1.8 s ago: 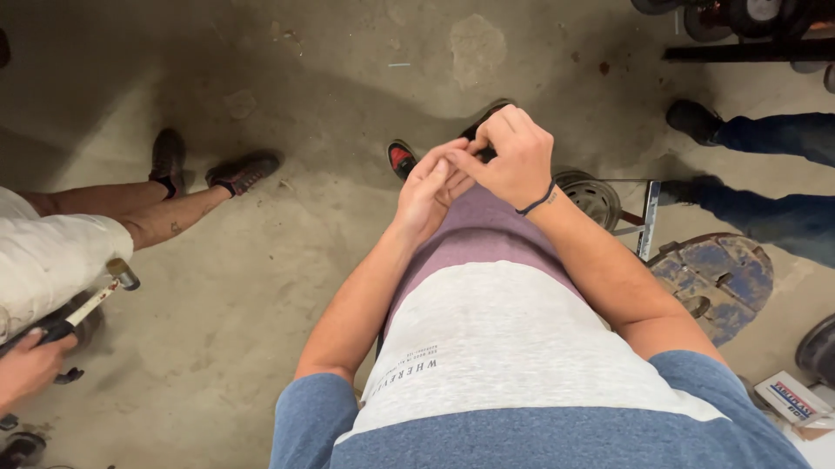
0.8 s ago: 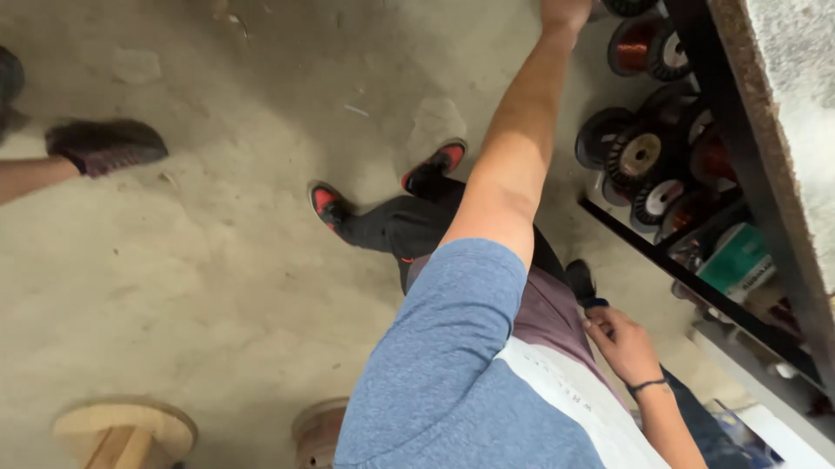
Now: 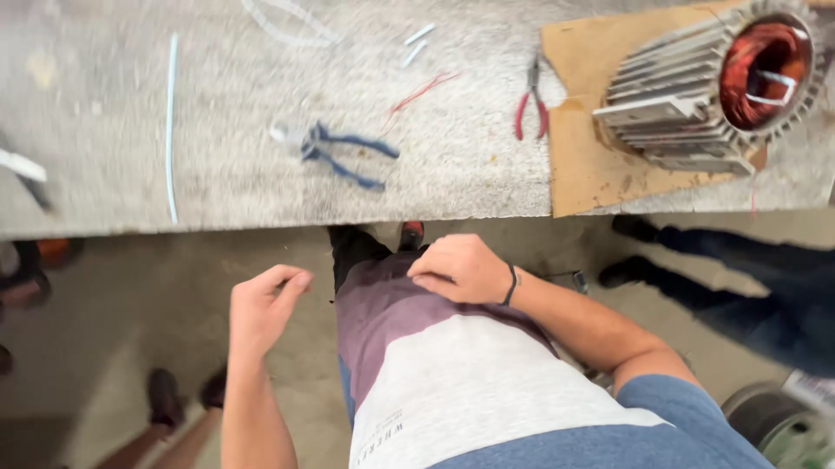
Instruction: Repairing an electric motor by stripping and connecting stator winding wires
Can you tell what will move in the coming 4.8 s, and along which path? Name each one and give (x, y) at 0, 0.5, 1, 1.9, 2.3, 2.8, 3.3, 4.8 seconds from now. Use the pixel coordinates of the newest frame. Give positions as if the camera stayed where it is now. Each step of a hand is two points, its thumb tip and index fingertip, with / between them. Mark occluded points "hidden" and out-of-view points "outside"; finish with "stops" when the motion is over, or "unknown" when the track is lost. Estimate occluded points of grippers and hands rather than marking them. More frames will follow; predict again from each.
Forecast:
white insulating sleeve: hidden outside (335, 55) (487, 173) (479, 123) (440, 129) (451, 166) (458, 132)
white insulating sleeve: hidden (283, 23) (364, 64) (496, 131) (484, 119) stops
left hand: (304, 276)/(308, 282) (255, 56)/(264, 32) (293, 63)/(292, 50) (490, 149)/(501, 148) (461, 140)/(469, 139) (439, 131)/(442, 123) (453, 162)/(462, 152) (462, 135)/(475, 124)
right hand: (416, 276)/(415, 274) (439, 157)/(440, 150) (445, 143)/(450, 143) (512, 111)/(497, 89) (497, 104)/(489, 78) (481, 148)/(475, 138) (469, 166)/(464, 161) (455, 156)/(459, 163)

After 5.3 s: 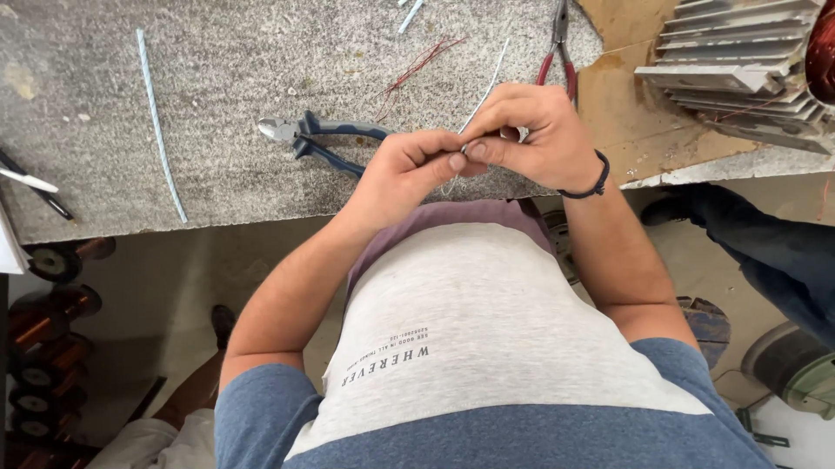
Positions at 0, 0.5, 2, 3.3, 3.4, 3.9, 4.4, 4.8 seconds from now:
blue-handled cutting pliers: (317, 138) (317, 138) (317, 138) (486, 217) (479, 222) (471, 224) (469, 221) (465, 219)
white insulating sleeve: (465, 150) (457, 138) (406, 195) (413, 237) (418, 235) (414, 236) stops
left hand: (465, 161)/(478, 153) (455, 158)/(464, 147) (403, 196)/(418, 183) (393, 243)/(386, 255) (398, 242)/(384, 253) (404, 242)/(384, 250) (403, 241)/(384, 250) (403, 235)/(377, 249)
right hand: (465, 147)/(462, 138) (462, 106)/(468, 116) (424, 139)/(414, 143) (503, 214)/(486, 185) (497, 219)/(482, 187) (497, 213)/(473, 186) (495, 209)/(472, 186) (486, 194)/(487, 194)

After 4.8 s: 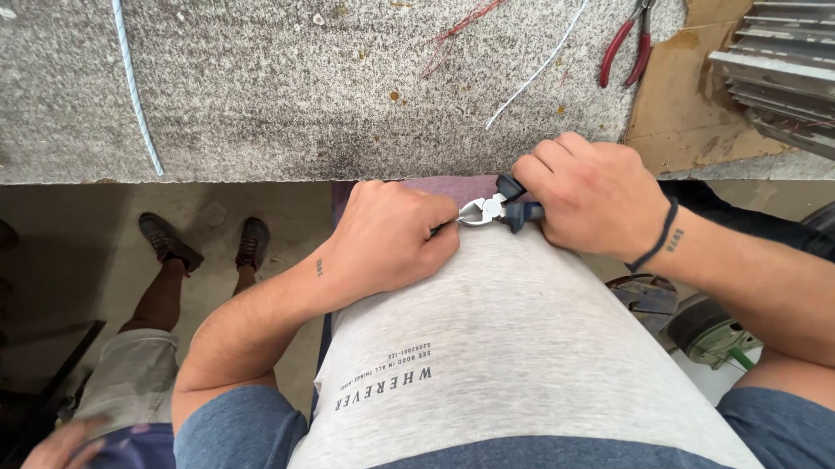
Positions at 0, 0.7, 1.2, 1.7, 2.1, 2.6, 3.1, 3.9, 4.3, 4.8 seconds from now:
blue-handled cutting pliers: (508, 206) (508, 201) (505, 195) (511, 198) (518, 211) (494, 182) (502, 172) (490, 171) (462, 193) (493, 165)
white insulating sleeve: (459, 219) (456, 211) (456, 207) (460, 182) (463, 172) (473, 160) (488, 136) (473, 163) (425, 182) (363, 123)
left hand: (448, 223)/(419, 238) (444, 215)/(451, 208) (450, 219)/(458, 208) (454, 181)/(455, 176) (441, 149)/(443, 170) (447, 144)/(447, 175) (466, 159)/(469, 156) (448, 167)/(455, 177) (432, 190)/(445, 174) (356, 84)/(351, 86)
right hand: (539, 182)/(539, 181) (534, 184)/(528, 178) (537, 206)/(488, 176) (518, 215)/(492, 178) (523, 226)/(500, 193) (499, 212)/(480, 179) (497, 202)/(484, 176) (489, 181)/(473, 147) (488, 203)/(475, 182) (510, 191)/(511, 158)

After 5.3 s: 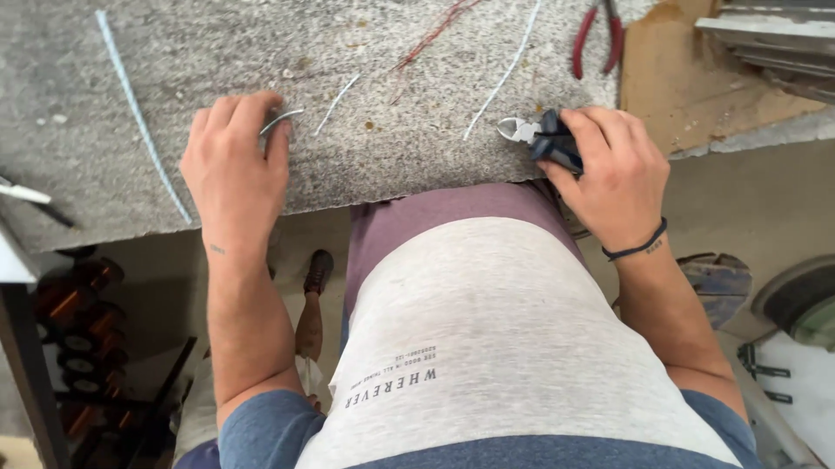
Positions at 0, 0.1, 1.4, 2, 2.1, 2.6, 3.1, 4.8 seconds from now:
blue-handled cutting pliers: (545, 137) (545, 141) hidden (530, 149) (530, 149) (558, 147) (523, 156) (524, 135)
white insulating sleeve: (280, 119) (288, 123) (455, 168) (464, 141) (464, 133) (471, 142) (478, 168) hidden
white insulating sleeve: (510, 70) (510, 70) (468, 145) (482, 126) (501, 115) (525, 118) (537, 135) hidden
short white sleeve piece: (335, 102) (335, 102) (335, 102) (335, 102) (335, 102) (335, 102) (335, 102) (347, 88)
left hand: (287, 128)/(277, 105) (286, 136)/(278, 124) (465, 150)/(472, 146) (461, 152)/(465, 149) (459, 151)/(462, 144) (458, 163)/(469, 152) (460, 187)/(473, 173) (338, 109)/(328, 111)
right hand: (544, 159)/(565, 114) (544, 159)/(559, 115) (470, 118)/(502, 133) (481, 119)/(487, 102) (520, 124)/(541, 95) (549, 180)/(551, 132) (518, 169)/(501, 130) outside

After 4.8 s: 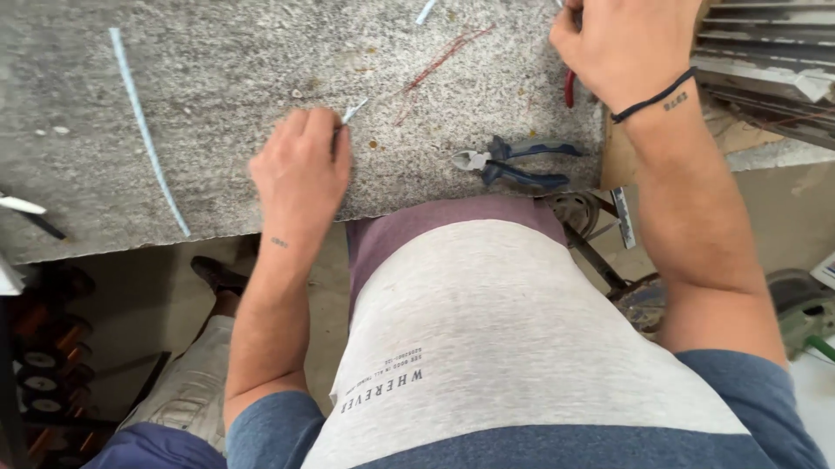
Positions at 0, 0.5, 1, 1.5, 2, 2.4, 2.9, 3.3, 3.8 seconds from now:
blue-handled cutting pliers: (511, 164) (511, 164) (511, 164) (511, 164) (511, 164) (511, 164) (492, 162) (650, 213) (754, 260)
white insulating sleeve: hidden (352, 156) (368, 146) (368, 146) (368, 146) (368, 146) (368, 146) (368, 146) hidden
left hand: (343, 130)/(334, 131) (333, 136)/(322, 119) (314, 123)/(325, 118) (311, 120)/(315, 116) (265, 123)/(291, 125) (289, 145)/(295, 138) (302, 140)/(298, 114) outside outside
right hand: (551, 22)/(563, 25) (368, 162)/(387, 168) (478, 173)/(485, 168) (479, 198)/(485, 195) (473, 202)/(479, 202) (498, 200)/(500, 195) (521, 204)/(542, 151) (700, 277)/(676, 228) (806, 296)/(788, 267)

